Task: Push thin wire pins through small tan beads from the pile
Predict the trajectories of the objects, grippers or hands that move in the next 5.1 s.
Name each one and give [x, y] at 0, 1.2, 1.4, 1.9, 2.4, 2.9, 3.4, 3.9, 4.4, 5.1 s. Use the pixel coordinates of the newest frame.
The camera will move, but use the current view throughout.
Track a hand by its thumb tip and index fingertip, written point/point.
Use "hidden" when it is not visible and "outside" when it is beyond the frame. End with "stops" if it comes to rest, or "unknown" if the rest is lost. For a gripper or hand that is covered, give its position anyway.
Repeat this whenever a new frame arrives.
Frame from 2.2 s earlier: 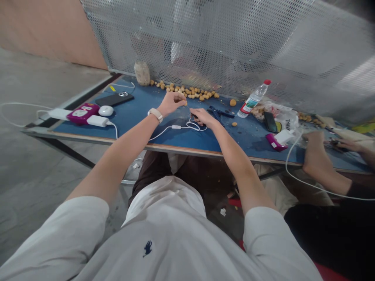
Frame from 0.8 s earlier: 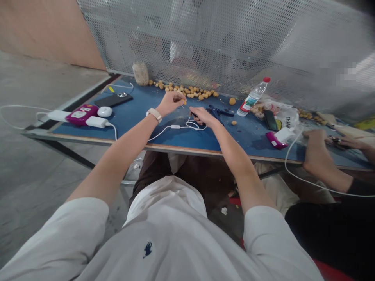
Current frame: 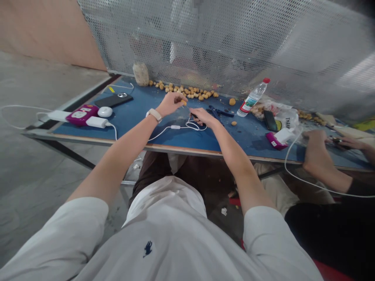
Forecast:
left hand: [183, 104]/[186, 102] [185, 104]/[186, 102] [185, 103]/[186, 101] [186, 97]/[184, 97] [187, 99]/[184, 99] [187, 98]/[185, 98] [187, 98]/[181, 98] [187, 97]/[182, 100] [184, 94]/[181, 100] [184, 91]/[179, 100]

